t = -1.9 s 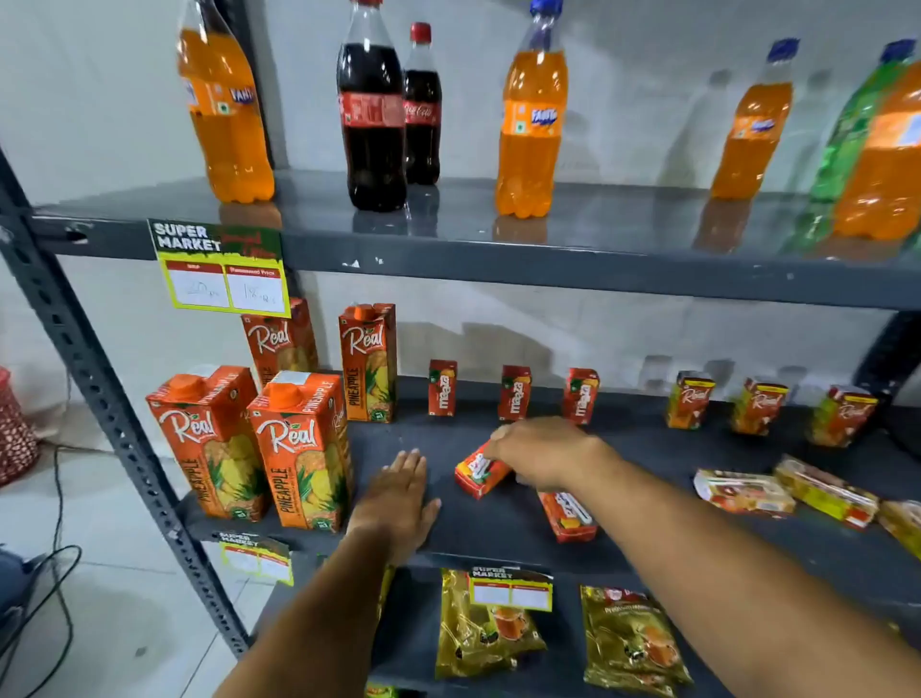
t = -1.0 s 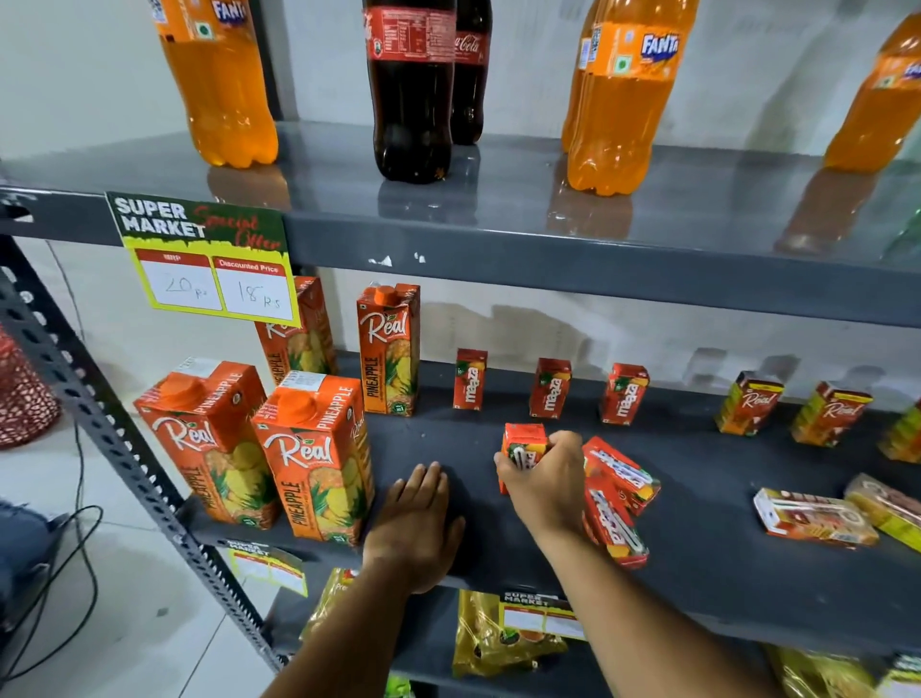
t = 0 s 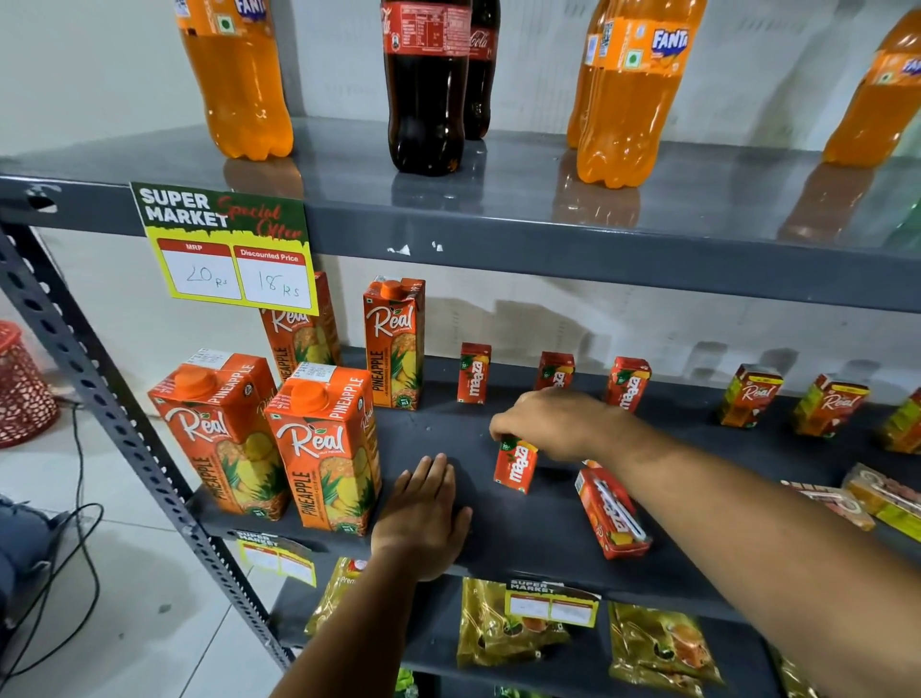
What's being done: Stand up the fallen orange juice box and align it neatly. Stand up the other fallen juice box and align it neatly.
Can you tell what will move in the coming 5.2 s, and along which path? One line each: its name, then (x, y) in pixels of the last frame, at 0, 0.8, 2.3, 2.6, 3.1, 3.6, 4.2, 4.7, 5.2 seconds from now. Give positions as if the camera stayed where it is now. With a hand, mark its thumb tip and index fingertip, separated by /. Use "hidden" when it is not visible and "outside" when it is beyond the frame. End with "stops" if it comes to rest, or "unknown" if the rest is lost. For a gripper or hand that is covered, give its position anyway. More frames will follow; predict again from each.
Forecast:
small orange Maaza juice box: (627, 454) (629, 444) (665, 465) stops
small orange Maaza juice box: (612, 511) (612, 511) (612, 511) (610, 508) (598, 477) (598, 472) (591, 467) stops
small Real juice box: (832, 502) (832, 502) (832, 502) (832, 502) (832, 502) (832, 502) (832, 502) (826, 510) (849, 486)
left hand: (468, 504)/(449, 455) (464, 503)/(446, 457) (465, 502)/(447, 457) (464, 502)/(448, 457) (465, 503)/(447, 458) (467, 503)/(448, 457) (487, 517)/(471, 485) (788, 567)/(747, 512) (792, 575)/(741, 511)
right hand: (518, 453)/(498, 437) (657, 460)/(641, 425) (622, 467)/(646, 465) (599, 541)/(633, 517) (620, 445)/(593, 440) (611, 471)/(592, 431) (690, 427)/(699, 398) (861, 539)/(832, 503) (863, 474)/(813, 453)

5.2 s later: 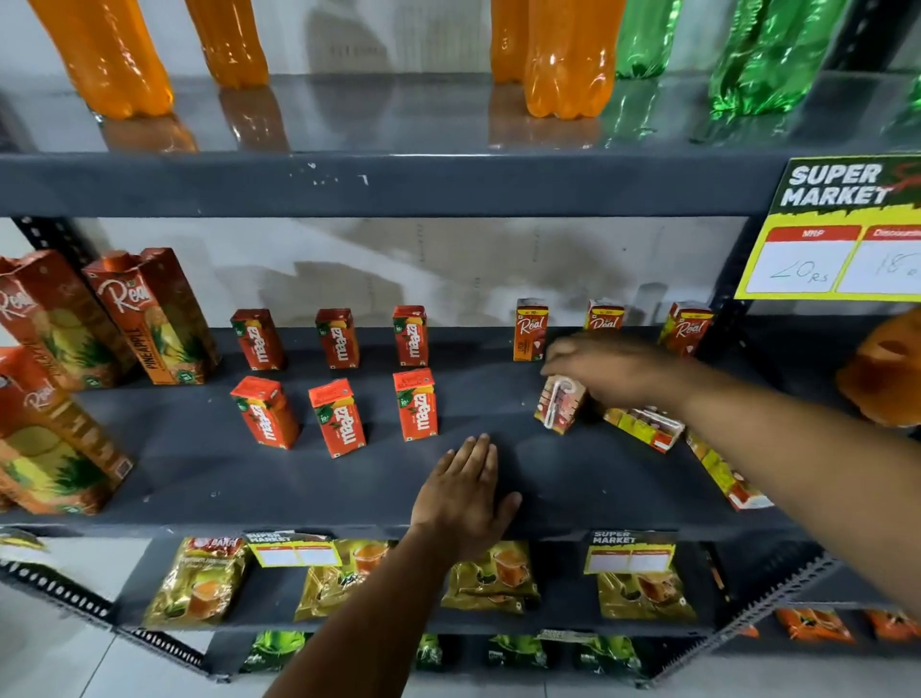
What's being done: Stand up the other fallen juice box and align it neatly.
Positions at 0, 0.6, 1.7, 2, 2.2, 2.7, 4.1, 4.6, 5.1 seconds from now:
small Real juice box: (645, 426) (645, 426) (645, 426) (645, 426) (645, 426) (645, 426) (635, 410) stops
small Real juice box: (727, 474) (727, 474) (727, 474) (727, 474) (727, 474) (727, 474) (727, 474) (727, 474) (727, 413)
right hand: (582, 389)/(546, 376) (581, 428)/(564, 386) (517, 418)/(563, 403) (524, 403)/(559, 372) (546, 411)/(536, 379) (628, 401)/(617, 349) (607, 386)/(656, 380) (696, 422)/(748, 434) (766, 418)/(733, 395)

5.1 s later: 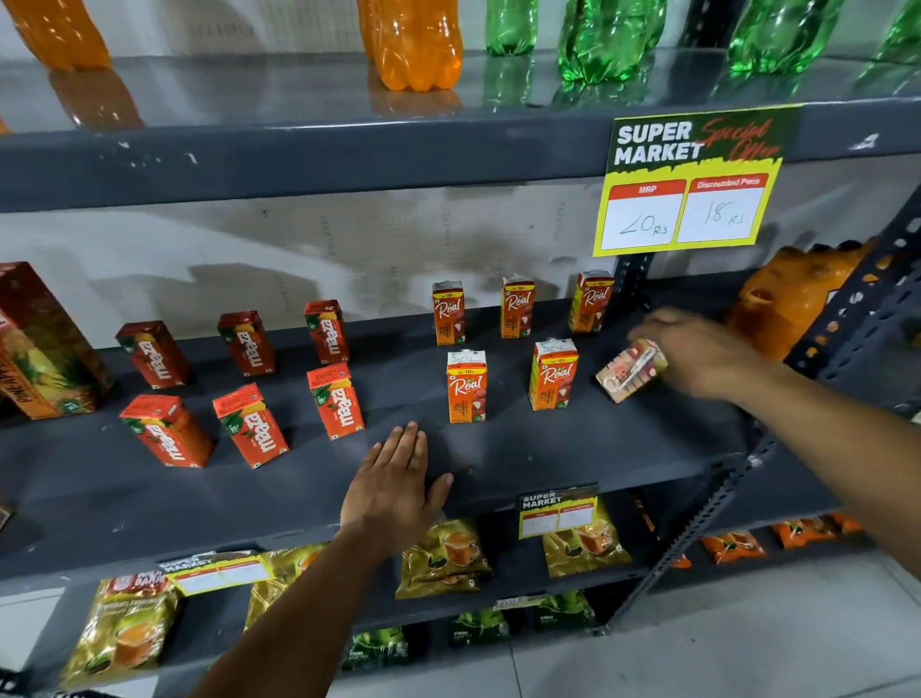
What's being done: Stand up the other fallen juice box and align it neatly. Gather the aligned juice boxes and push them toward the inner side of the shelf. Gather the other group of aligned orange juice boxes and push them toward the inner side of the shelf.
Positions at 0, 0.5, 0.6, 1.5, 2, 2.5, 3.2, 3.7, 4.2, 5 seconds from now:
small Real juice box: (466, 386) (466, 386) (466, 386) (466, 386) (466, 386) (466, 386) (504, 390) (532, 428) stops
small Real juice box: (553, 374) (553, 374) (553, 374) (553, 374) (553, 374) (553, 374) (543, 388) (575, 426) stops
small Real juice box: (632, 370) (620, 377) (624, 371) (642, 387) (649, 396) (648, 397) (581, 376) (619, 417) stops
left hand: (445, 472)/(419, 425) (445, 472)/(418, 425) (445, 471)/(418, 425) (446, 472)/(419, 425) (445, 470)/(418, 423) (464, 434)/(446, 384) (521, 431)/(507, 387) (554, 468)/(538, 425) (559, 476)/(524, 423) (198, 500)/(112, 480)
right hand: (661, 369)/(633, 353) (644, 359)/(597, 345) (632, 366)/(602, 328) (640, 336)/(645, 356) (653, 348)/(662, 369) (633, 433)/(634, 402) (556, 427)/(548, 377) (584, 470)/(583, 431) (589, 479)/(580, 416) (485, 559)/(471, 508)

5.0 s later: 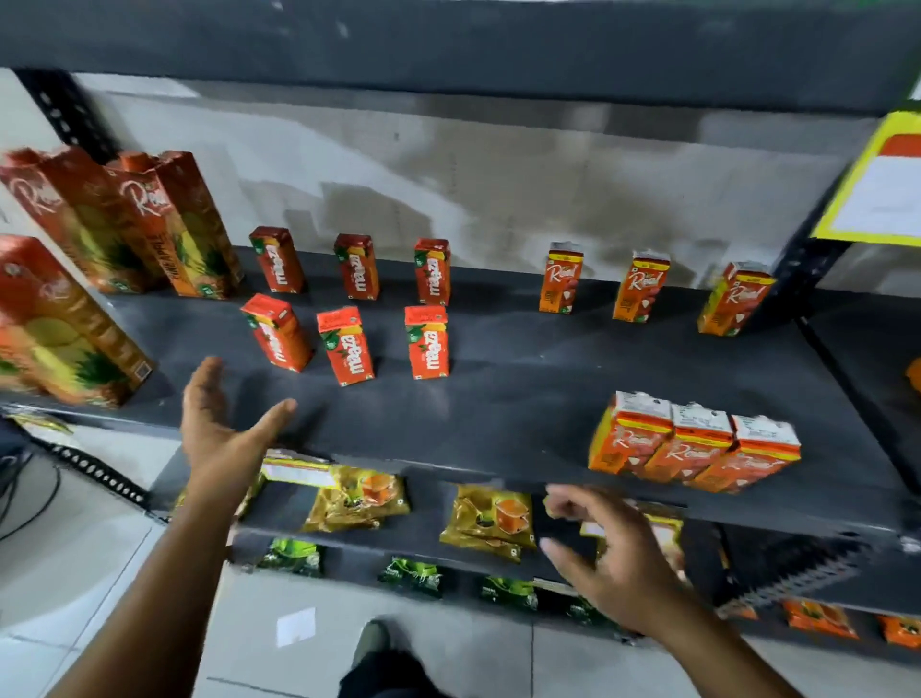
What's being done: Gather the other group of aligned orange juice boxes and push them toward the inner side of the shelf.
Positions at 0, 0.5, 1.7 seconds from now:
small orange Maaza juice box: (276, 332) (280, 334) (264, 388)
small orange Maaza juice box: (427, 341) (434, 342) (345, 399)
small orange Maaza juice box: (345, 345) (345, 345) (296, 392)
left hand: (291, 403)/(228, 365) (288, 366)/(291, 327) (275, 419)/(292, 391)
right hand: (544, 547)/(542, 491) (418, 382)/(428, 325) (305, 436)/(330, 404)

